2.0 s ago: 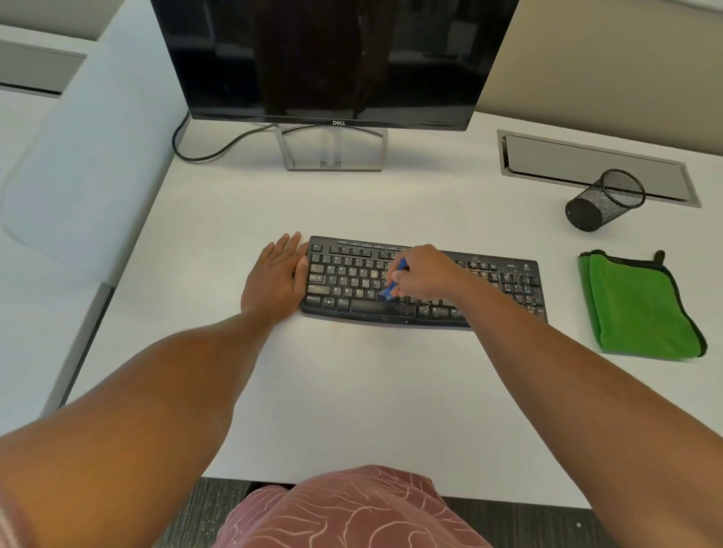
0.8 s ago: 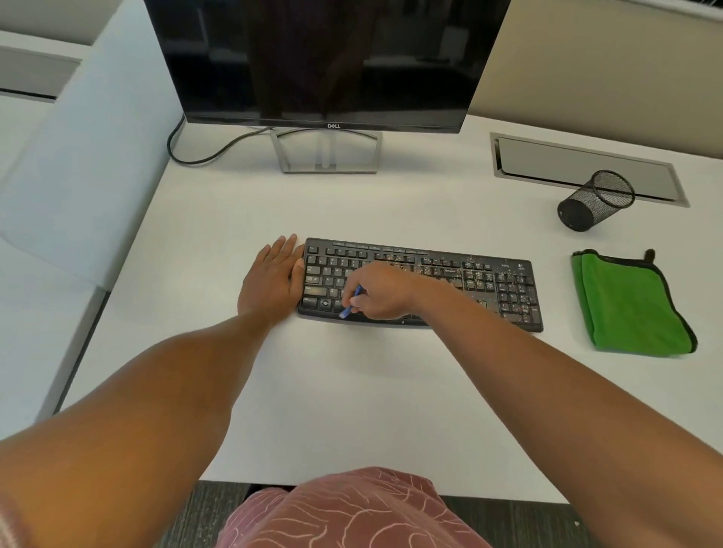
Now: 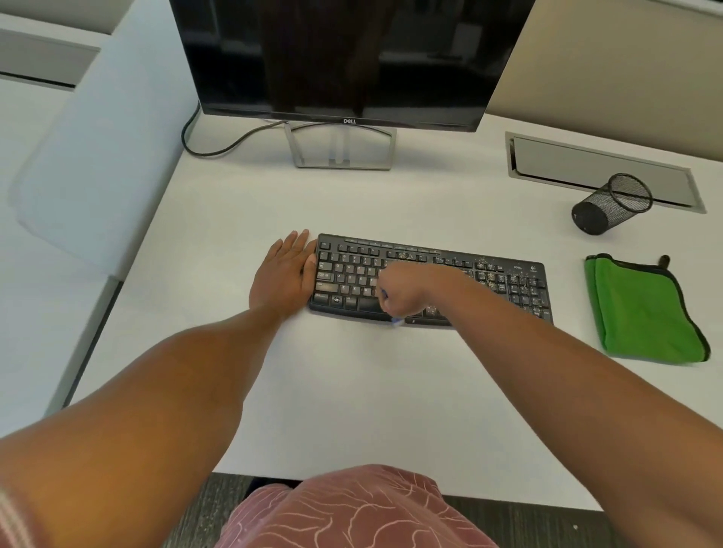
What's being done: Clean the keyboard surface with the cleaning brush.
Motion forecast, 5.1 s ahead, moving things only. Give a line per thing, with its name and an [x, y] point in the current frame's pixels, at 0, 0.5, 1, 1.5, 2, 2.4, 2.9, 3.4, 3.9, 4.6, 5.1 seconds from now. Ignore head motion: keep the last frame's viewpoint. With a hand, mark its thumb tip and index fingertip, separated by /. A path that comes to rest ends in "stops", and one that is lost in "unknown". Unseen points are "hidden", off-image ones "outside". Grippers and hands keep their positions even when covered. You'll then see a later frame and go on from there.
small blue cleaning brush: [392, 313] [421, 275] [413, 281] [410, 254] [413, 261] [414, 250] [414, 243] [412, 248] [398, 237] [392, 240] [398, 264]
right hand: [398, 305]/[402, 313] [423, 272]/[416, 281] [415, 278]/[413, 287] [411, 253]/[409, 258] [410, 258]/[410, 265] [414, 252]/[413, 255] [417, 244]/[413, 249] [417, 242]/[411, 247] [405, 238]/[398, 244] [400, 238]/[392, 244] [396, 255]/[399, 260]

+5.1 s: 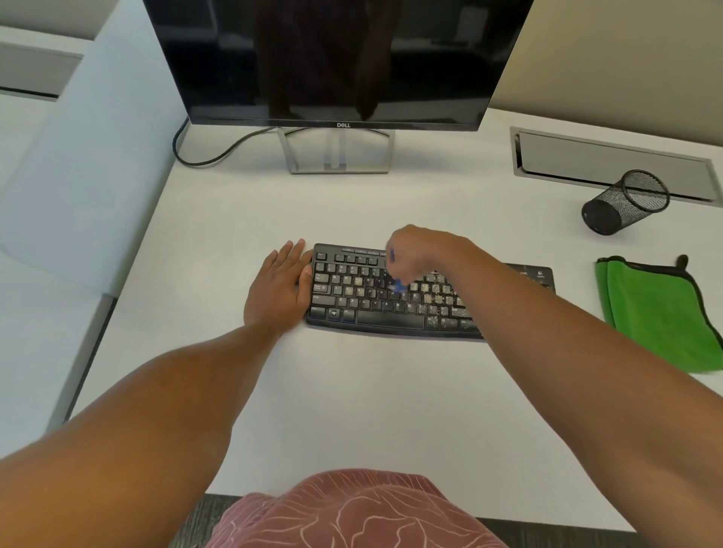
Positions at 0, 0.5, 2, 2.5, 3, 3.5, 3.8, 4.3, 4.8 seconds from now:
small blue cleaning brush: [395, 276] [384, 264] [367, 267] [401, 274] [342, 259] [331, 256] [409, 274] [368, 261] [339, 239]
right hand: [394, 267]/[397, 272] [392, 263]/[387, 268] [373, 266]/[370, 274] [395, 262]/[400, 269] [344, 257]/[336, 264] [334, 252]/[327, 260] [414, 265]/[416, 271] [371, 259]/[368, 267] [345, 237]/[335, 244]

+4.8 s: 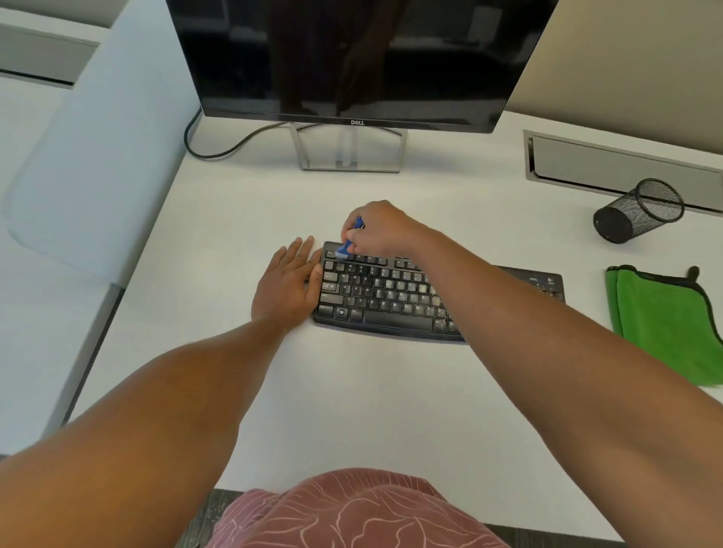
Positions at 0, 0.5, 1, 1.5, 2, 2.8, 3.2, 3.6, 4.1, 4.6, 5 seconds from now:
small blue cleaning brush: [350, 238] [381, 262] [381, 253] [338, 240] [398, 273] [364, 272] [381, 269] [423, 285] [399, 292] [404, 295] [386, 302]
right hand: [356, 237]/[346, 243] [386, 253]/[388, 260] [386, 252]/[386, 259] [342, 241]/[334, 247] [392, 262]/[395, 265] [366, 267]/[362, 278] [387, 266]/[387, 274] [419, 273]/[426, 275] [399, 277]/[402, 285] [407, 282]/[410, 289] [396, 293]/[398, 304]

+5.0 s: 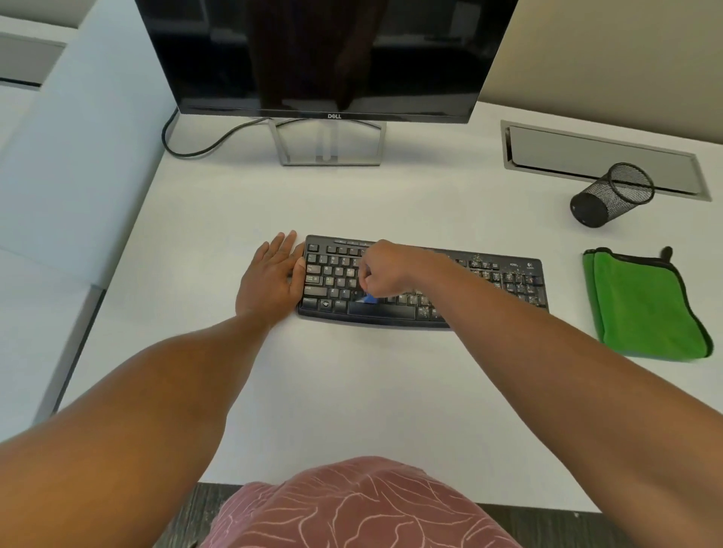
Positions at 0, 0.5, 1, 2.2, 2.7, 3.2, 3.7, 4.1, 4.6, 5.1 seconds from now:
small blue cleaning brush: [368, 292] [375, 291] [344, 275] [361, 252] [408, 278] [406, 253] [408, 299] [404, 287] [423, 251] [421, 296]
right hand: [378, 282]/[380, 292] [376, 277]/[378, 285] [359, 267]/[351, 271] [375, 250]/[370, 255] [409, 278]/[406, 276] [410, 256]/[403, 260] [408, 293]/[404, 303] [405, 283]/[400, 292] [427, 252]/[421, 258] [422, 298]/[419, 305]

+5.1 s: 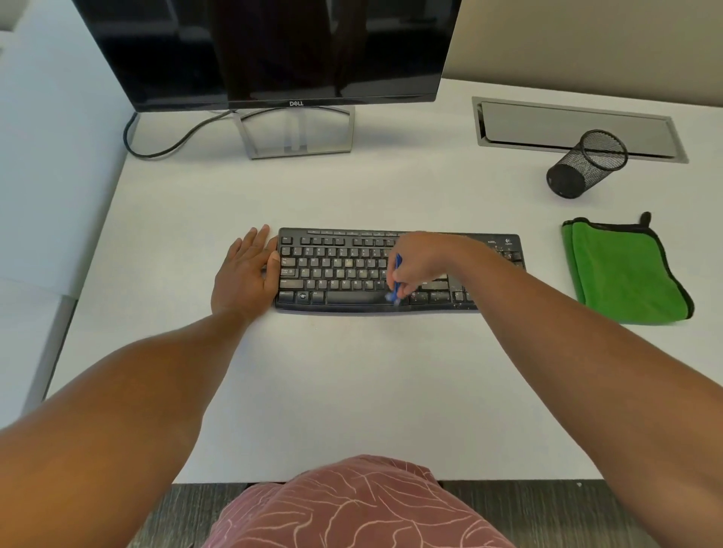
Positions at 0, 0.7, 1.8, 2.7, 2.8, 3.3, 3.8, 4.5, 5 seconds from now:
small blue cleaning brush: [396, 280] [399, 250] [405, 227] [419, 243] [436, 277] [426, 257] [416, 241] [416, 267] [410, 236]
right hand: [397, 281]/[395, 289] [403, 252]/[401, 256] [414, 227]/[411, 236] [419, 247]/[419, 252] [430, 269]/[431, 271] [418, 252]/[419, 259] [412, 242]/[413, 250] [407, 258]/[408, 261] [407, 237]/[407, 239]

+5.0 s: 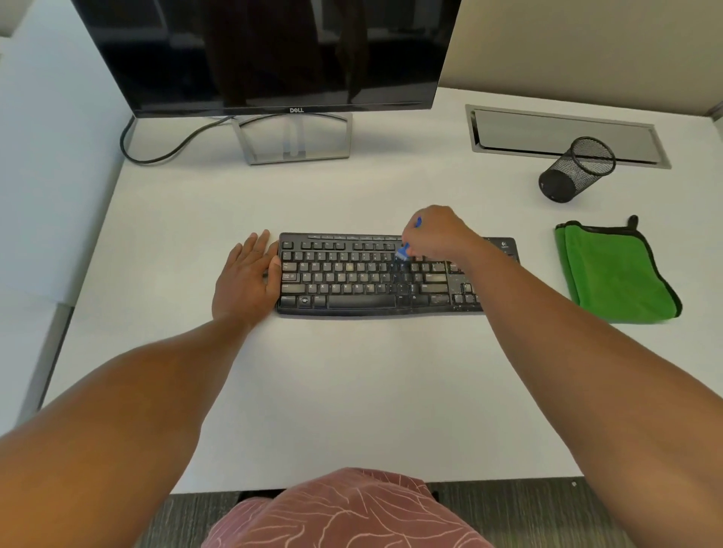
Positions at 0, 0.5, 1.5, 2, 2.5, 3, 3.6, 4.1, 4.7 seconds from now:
small blue cleaning brush: [410, 240] [411, 275] [403, 267] [408, 276] [337, 270] [327, 282] [313, 282] [378, 286] [442, 288]
right hand: [408, 241]/[407, 243] [410, 259]/[411, 263] [391, 257]/[405, 267] [399, 272]/[408, 278] [338, 267]/[332, 274] [332, 273]/[333, 285] [315, 277]/[311, 286] [387, 276]/[381, 287] [453, 279]/[456, 288]

